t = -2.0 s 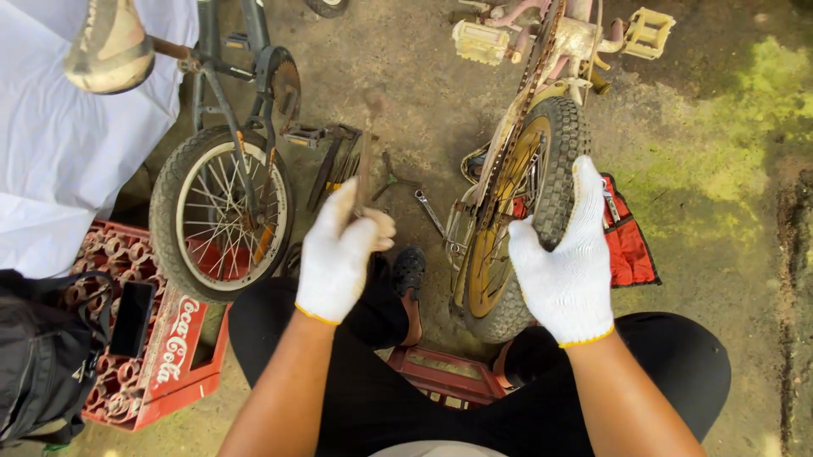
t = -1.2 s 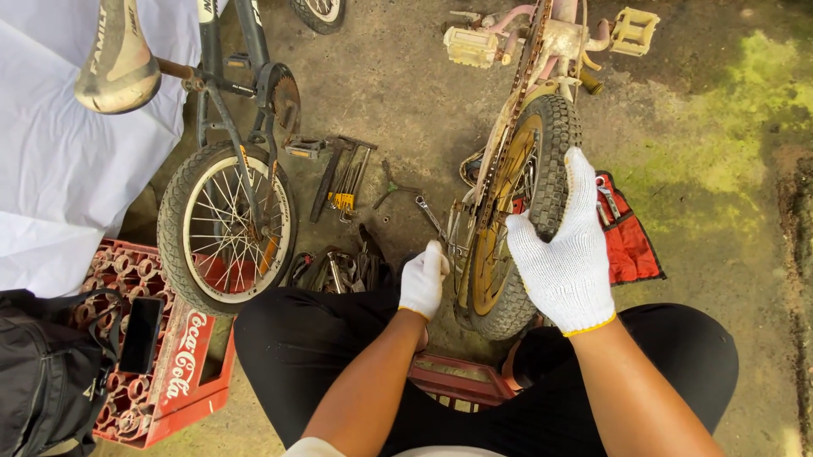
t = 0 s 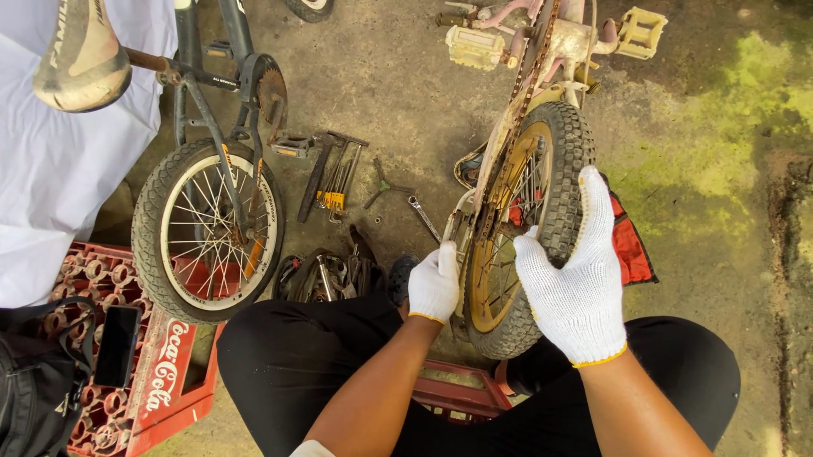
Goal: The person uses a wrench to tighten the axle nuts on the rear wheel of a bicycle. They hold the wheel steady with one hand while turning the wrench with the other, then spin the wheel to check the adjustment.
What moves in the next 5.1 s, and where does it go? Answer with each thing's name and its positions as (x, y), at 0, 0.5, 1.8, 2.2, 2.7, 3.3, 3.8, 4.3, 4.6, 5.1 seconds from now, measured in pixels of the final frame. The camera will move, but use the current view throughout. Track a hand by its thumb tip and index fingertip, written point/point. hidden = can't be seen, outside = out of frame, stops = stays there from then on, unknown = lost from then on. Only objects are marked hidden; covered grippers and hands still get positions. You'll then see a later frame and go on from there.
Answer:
rusty metal wrench: (451, 235) (451, 237) (452, 245) (451, 237) (461, 227) hidden hidden hidden (456, 204) (455, 179)
pink child's bicycle with yellow rim: (528, 170) (532, 174) (536, 171) (532, 159) (539, 161) (542, 154) (540, 143) (540, 144) (549, 148) (549, 151)
left hand: (449, 244)/(447, 277) (449, 240)/(452, 283) (444, 265)/(453, 279) (455, 266)/(454, 282) (476, 280)/(483, 281) (500, 109)/(509, 137) (473, 110)/(477, 120) (475, 139)/(463, 151) (484, 138)/(469, 156) (459, 112)/(463, 118)
right hand: (530, 236)/(591, 175) (532, 237)/(590, 178) (522, 238)/(584, 178) (518, 238)/(580, 178) (522, 241)/(586, 184) (517, 249)/(580, 190) (515, 251)/(577, 191) (510, 256)/(568, 197) (528, 247)/(591, 185) (525, 247)/(594, 183)

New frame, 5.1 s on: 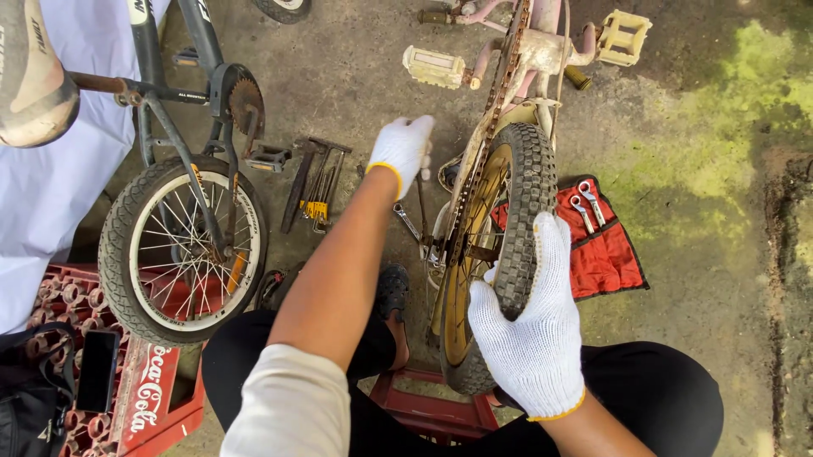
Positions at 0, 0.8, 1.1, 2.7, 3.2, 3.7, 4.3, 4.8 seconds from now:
rusty metal wrench: (422, 201) (385, 326) (363, 287) (416, 253) (410, 255) (415, 247) stops
pink child's bicycle with yellow rim: (506, 185) (480, 235) (483, 238) hidden (476, 218) (481, 214) stops
left hand: (423, 130)/(428, 136) (363, 293)/(364, 288) (369, 290)/(383, 277) (413, 267)/(414, 254) (414, 258)/(418, 250) (410, 258)/(411, 245) (411, 264)/(411, 245) (413, 268)/(407, 237)

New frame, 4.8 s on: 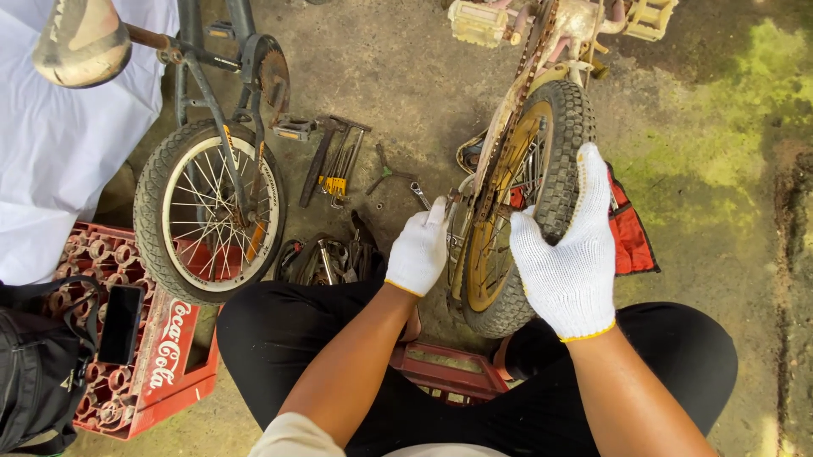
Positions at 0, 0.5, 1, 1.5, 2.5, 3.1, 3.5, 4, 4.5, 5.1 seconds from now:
rusty metal wrench: (448, 207) (447, 224) (454, 227) (444, 227) (452, 192) (451, 186) (450, 183) (450, 181) (444, 194) (404, 144)
pink child's bicycle with yellow rim: (532, 147) (535, 151) (549, 154) (538, 144) (536, 127) (536, 118) (544, 107) (541, 99) (552, 108) (547, 119)
left hand: (445, 227)/(440, 198) (444, 225)/(450, 249) (451, 241)/(448, 267) (439, 256)/(433, 253) (424, 218)/(450, 224) (474, 23)/(482, 69) (472, 87)/(465, 89) (451, 114)/(439, 133) (442, 161)/(458, 161) (381, 87)/(391, 97)
right hand: (523, 211)/(596, 143) (525, 216)/(598, 146) (529, 210)/(602, 143) (520, 206)/(595, 143) (515, 213)/(582, 154) (510, 216)/(576, 154) (517, 222)/(583, 157) (519, 206)/(573, 144) (527, 207)/(590, 143) (527, 203)/(591, 140)

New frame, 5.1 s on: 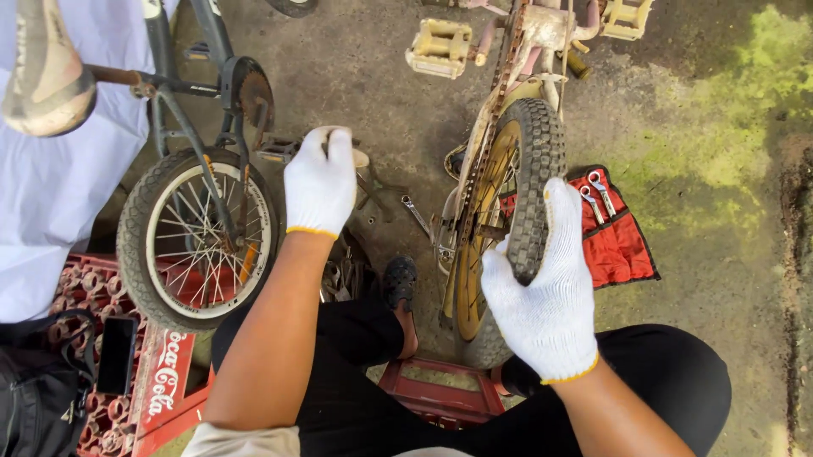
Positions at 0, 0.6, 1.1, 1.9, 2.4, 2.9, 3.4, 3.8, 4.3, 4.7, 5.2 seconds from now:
rusty metal wrench: (368, 190) (340, 271) (398, 259) (407, 279) (421, 259) (400, 271) (410, 265) (421, 264) (419, 249) (429, 241) (429, 238)
pink child's bicycle with yellow rim: (511, 168) (495, 199) (505, 193) (492, 188) (488, 188) (482, 193) (455, 214) (459, 210) (474, 195) (482, 193) (488, 194)
left hand: (338, 136)/(353, 140) (330, 263)/(345, 256) (401, 313)/(412, 270) (398, 294)/(412, 276) (408, 287)/(418, 275) (394, 278)/(409, 263) (407, 289)/(419, 285) (409, 282)/(424, 276) (412, 276)/(416, 284) (423, 261)/(432, 270) (417, 253)/(429, 251)

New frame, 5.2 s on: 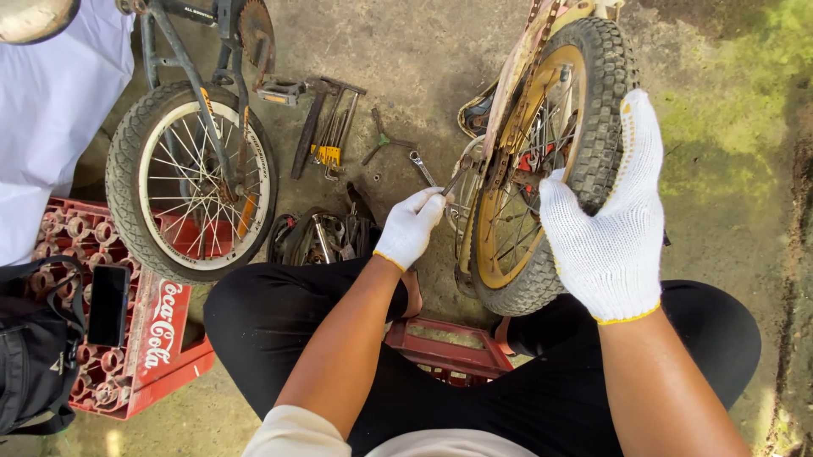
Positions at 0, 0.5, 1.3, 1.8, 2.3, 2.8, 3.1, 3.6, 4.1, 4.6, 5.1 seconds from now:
rusty metal wrench: (452, 183) (459, 185) (448, 195) (458, 177) (485, 157) (484, 107) (483, 76) (460, 128) (445, 162) (452, 166) (462, 135)
pink child's bicycle with yellow rim: (550, 108) (560, 108) (554, 97) (556, 87) (566, 73) (567, 72) (573, 76) (555, 70) (557, 79) (573, 79) (578, 73)
left hand: (439, 198)/(451, 198) (450, 191)/(448, 220) (434, 219)/(444, 235) (435, 220)/(454, 213) (457, 132)/(463, 161) outside/(497, 13) (476, 28)/(487, 38) (465, 28)/(458, 79) (462, 97)/(451, 125) (450, 114)/(456, 120) (474, 62)/(479, 82)
right hand: (558, 181)/(638, 100) (569, 175)/(646, 101) (559, 175)/(639, 102) (548, 179)/(628, 104) (543, 183)/(618, 108) (542, 184)/(620, 108) (537, 191)/(616, 112) (530, 210)/(605, 133) (524, 202)/(595, 127) (546, 200)/(628, 123) (553, 199)/(636, 119)

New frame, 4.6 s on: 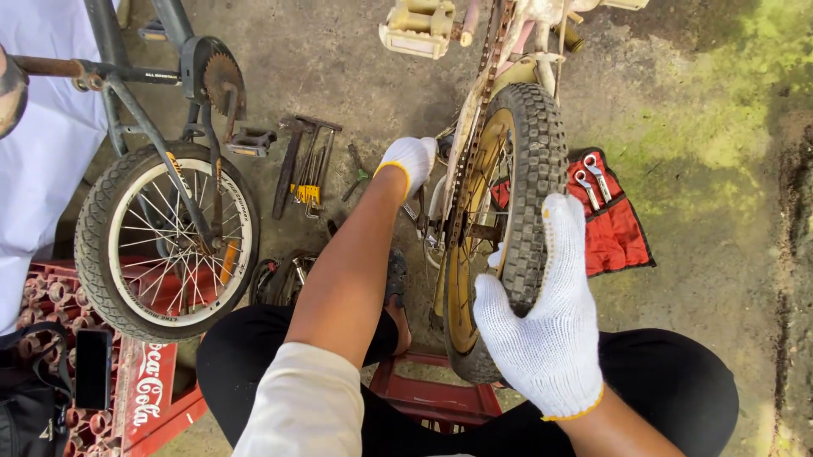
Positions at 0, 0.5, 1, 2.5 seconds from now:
rusty metal wrench: (422, 206) (421, 186) (298, 201) (396, 260)
pink child's bicycle with yellow rim: (508, 159) (512, 153) (502, 173) (468, 201)
left hand: (416, 155)/(423, 158) (428, 114)/(435, 134) (280, 186)/(313, 201) (385, 286)/(402, 282)

